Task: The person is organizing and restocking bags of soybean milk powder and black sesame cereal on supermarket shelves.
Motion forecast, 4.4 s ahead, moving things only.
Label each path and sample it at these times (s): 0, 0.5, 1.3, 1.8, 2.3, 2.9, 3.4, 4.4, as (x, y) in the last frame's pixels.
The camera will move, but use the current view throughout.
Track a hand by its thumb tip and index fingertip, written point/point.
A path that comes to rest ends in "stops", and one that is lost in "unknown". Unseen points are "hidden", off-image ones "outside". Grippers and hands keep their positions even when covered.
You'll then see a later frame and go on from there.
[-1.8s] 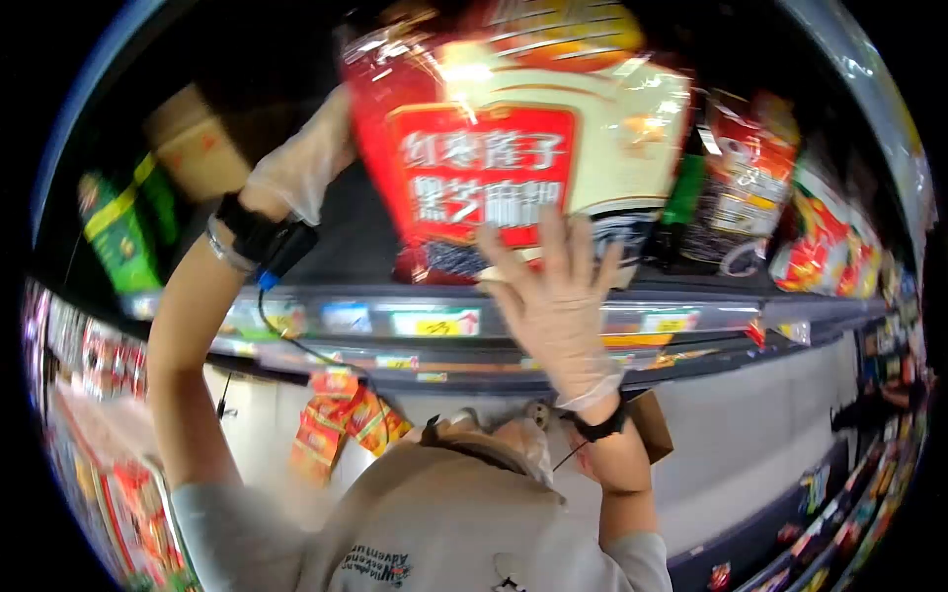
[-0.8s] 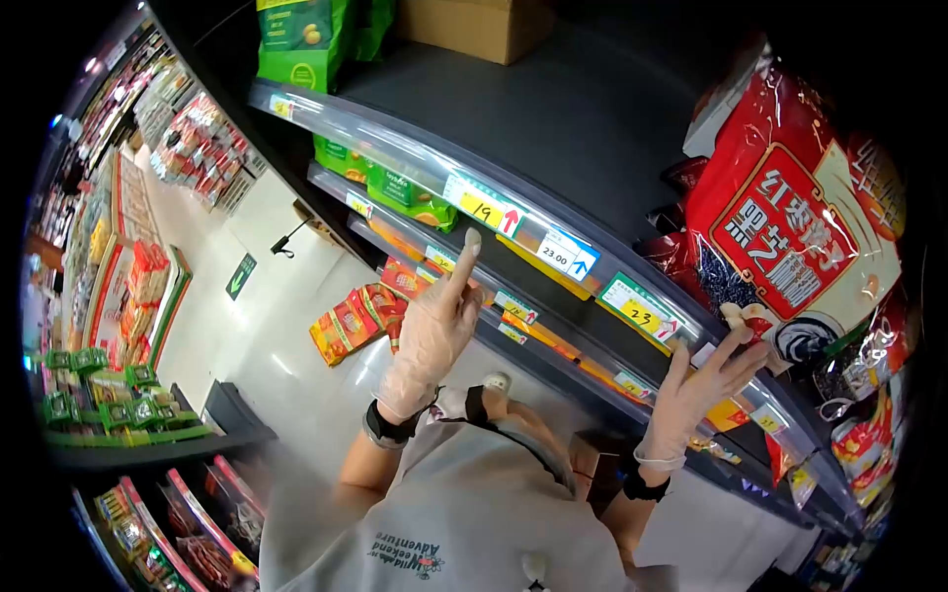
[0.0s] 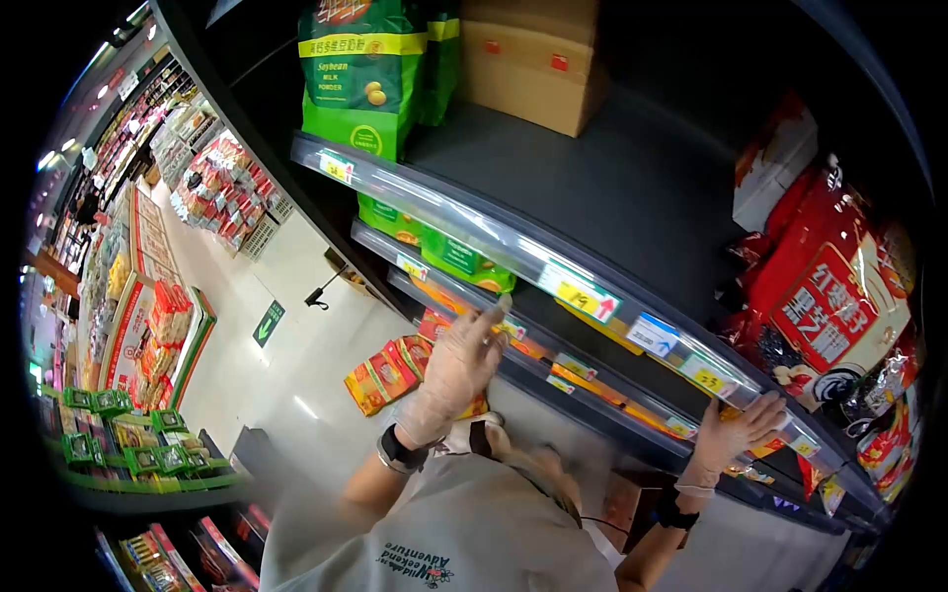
left hand: (500, 339)/(502, 307) (388, 165)/(362, 124) (404, 163)/(371, 119) (343, 252)/(326, 218) (261, 299)/(258, 281) (225, 296)/(235, 291) (224, 299)/(234, 296) (297, 324)/(296, 323)
right hand: (718, 392)/(769, 383) (690, 394)/(722, 375) (450, 274)/(460, 225) (448, 299)/(454, 299) (350, 166)/(376, 114) (368, 141)/(383, 100) (384, 147)/(385, 109) (409, 366)/(406, 377)

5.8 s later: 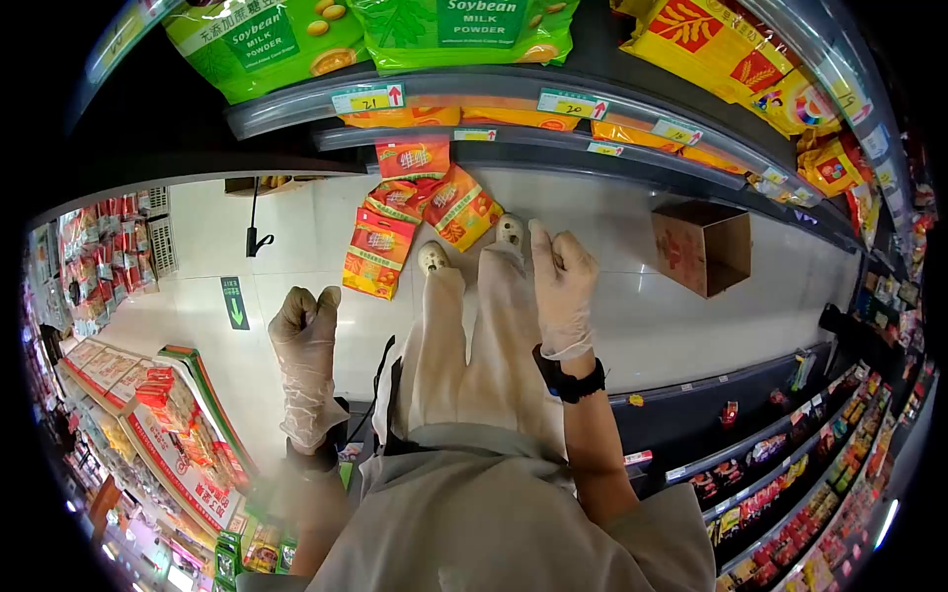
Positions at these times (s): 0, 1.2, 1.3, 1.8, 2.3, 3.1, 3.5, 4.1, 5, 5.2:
light green soybean milk powder bag: (471, 27) (482, 4) (472, 8) outside (601, 66) (518, 186) (499, 215) (384, 282) (318, 331) (313, 322)
left hand: (331, 287)/(303, 322) (431, 324)/(420, 379) (431, 325)/(422, 380) (432, 338)/(423, 395) (466, 338)/(420, 311) (511, 388)/(462, 317) (492, 389)/(457, 342) (435, 412)/(387, 378) (346, 417)/(341, 405) (342, 410)/(336, 398)
right hand: (536, 229)/(550, 245) outside outside outside (748, 52)/(700, 37) (665, 139)/(617, 146) (634, 169)/(590, 185) (514, 203)/(489, 218) outside outside

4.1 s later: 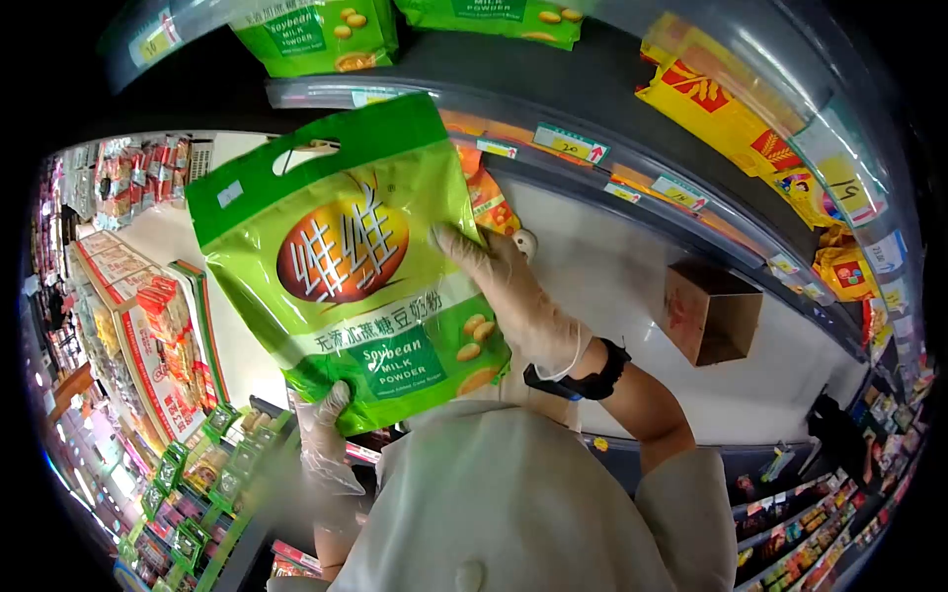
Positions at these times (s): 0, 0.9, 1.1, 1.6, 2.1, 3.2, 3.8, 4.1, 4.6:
light green soybean milk powder bag: (353, 266) (281, 281) (277, 272) (276, 277) (276, 264) (284, 239) (448, 84) (516, 13) (530, 25)
light green soybean milk powder bag: (492, 18) outside outside outside outside (412, 6) stops
left hand: (347, 386)/(328, 347) (291, 369)/(295, 359) (287, 361)/(290, 351) (290, 363)/(293, 353) (290, 352)/(293, 338) (289, 350)/(302, 327) (404, 118)/(417, 90) (469, 19)/(451, 2) (463, 12)/outside
right hand: (441, 232)/(436, 237) outside outside (638, 14)/outside (626, 49)/(615, 7) (458, 96)/(480, 24) (642, 92)/(648, 91) (655, 49)/(671, 40) (647, 65)/(663, 56)

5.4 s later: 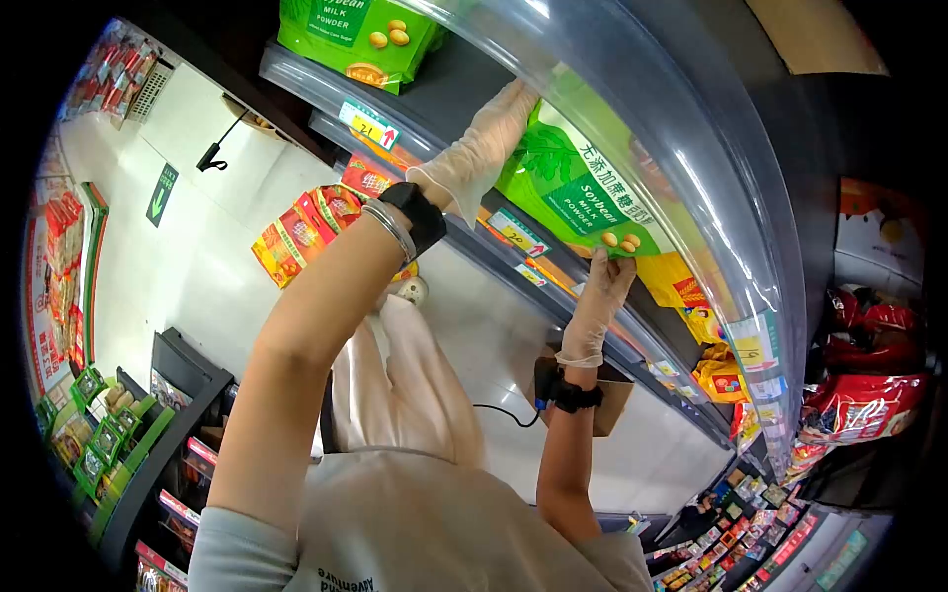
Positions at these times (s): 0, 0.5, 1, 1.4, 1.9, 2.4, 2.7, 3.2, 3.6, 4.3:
light green soybean milk powder bag: (600, 175) (601, 177) (562, 178) stops
light green soybean milk powder bag: (363, 33) (363, 33) (363, 33) (362, 30) (367, 36) (390, 61) (404, 79) (390, 86) (343, 168) (323, 239)
left hand: (542, 76)/(549, 79) (541, 72)/(552, 79) (397, 71)/(394, 57) outside outside outside (347, 30)/(362, 25) (325, 21)/(339, 30) (233, 182)/(253, 189) (243, 320)/(258, 315)
right hand: (602, 244)/(618, 237) (603, 244)/(617, 236) (560, 242)/(568, 236) (367, 202)/(371, 182) (417, 272)/(421, 259) (428, 235)/(433, 220) (437, 243)/(441, 227) (436, 248)/(444, 231) (377, 296)/(377, 261) (351, 330)/(377, 302)

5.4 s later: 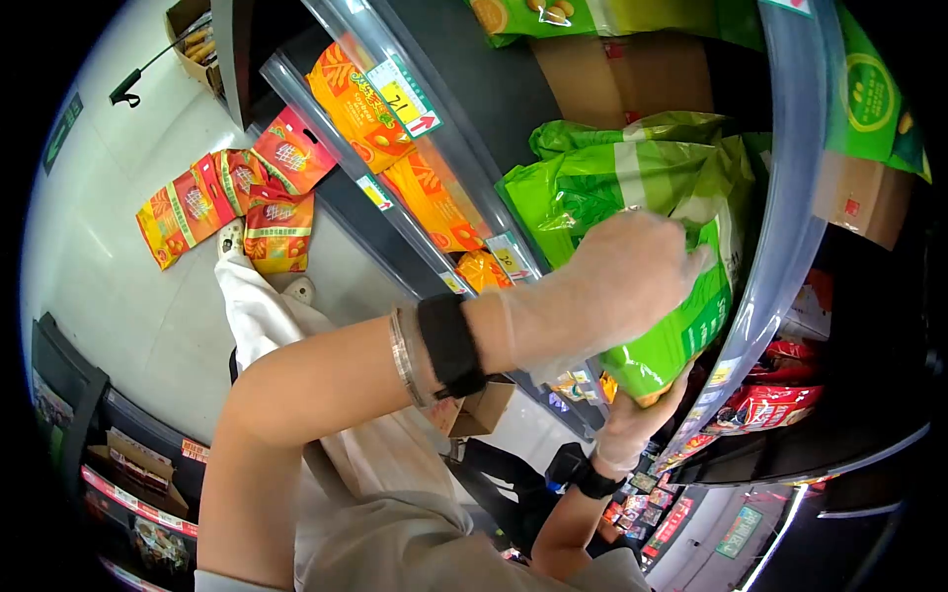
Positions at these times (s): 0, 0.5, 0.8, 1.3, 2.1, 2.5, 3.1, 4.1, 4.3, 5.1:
light green soybean milk powder bag: (689, 281) (689, 250) (718, 239) (706, 203) (555, 226) (468, 205) (251, 40) hidden hidden outside
light green soybean milk powder bag: (622, 18) (622, 18) (622, 18) (622, 18) (622, 18) hidden hidden outside outside (496, 346)
left hand: (674, 269)/(668, 255) (691, 210)/(671, 213) (736, 192)/(706, 183) (689, 222)/(666, 147) (511, 293)/(480, 230) (349, 320)/(333, 253) (82, 163)/(99, 157) unknown
right hand: (676, 367)/(686, 348) (688, 322)/(675, 301) (701, 308)/(693, 290) (693, 283)/(686, 267) (605, 335)/(595, 310) (509, 343)/(510, 316) (425, 199)/(436, 155) (541, 20)/(546, 18) (583, 35)/(566, 26) (494, 406)/(498, 396)

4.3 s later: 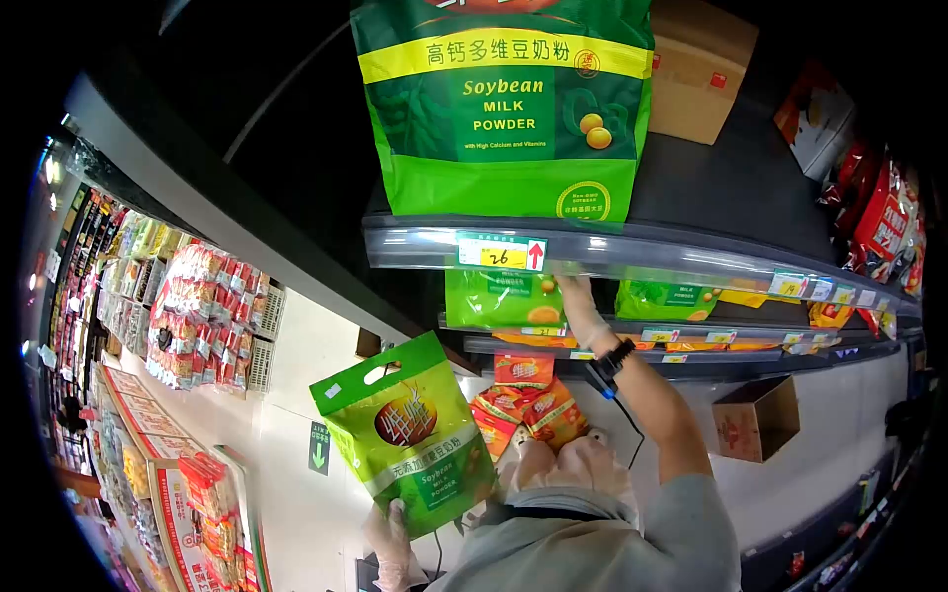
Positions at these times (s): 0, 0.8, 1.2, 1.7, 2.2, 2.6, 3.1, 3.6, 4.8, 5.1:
light green soybean milk powder bag: (410, 435) (463, 359) (516, 296) hidden hidden hidden hidden hidden hidden hidden
light green soybean milk powder bag: (504, 296) (656, 392) (703, 414) (686, 415) (671, 401) (677, 406) (666, 396) (618, 334) (568, 284) (565, 282)
left hand: (395, 497)/(394, 490) (426, 420)/(430, 414) (473, 308)/(476, 302) (496, 277)/(495, 260) (496, 273)/(500, 257) (534, 266)/(539, 247) (499, 275)/(502, 254) (564, 354)/(545, 324) (513, 274)/(508, 266) (515, 283)/(510, 283)
right hand: (555, 258)/(549, 250) (688, 419)/(692, 412) (724, 450)/(724, 445) (708, 454)/(712, 449) (696, 437)/(698, 435) (699, 444)/(700, 443) (696, 431)/(699, 426) (665, 349)/(657, 345) (608, 290)/(624, 280) (610, 304)/(629, 285)

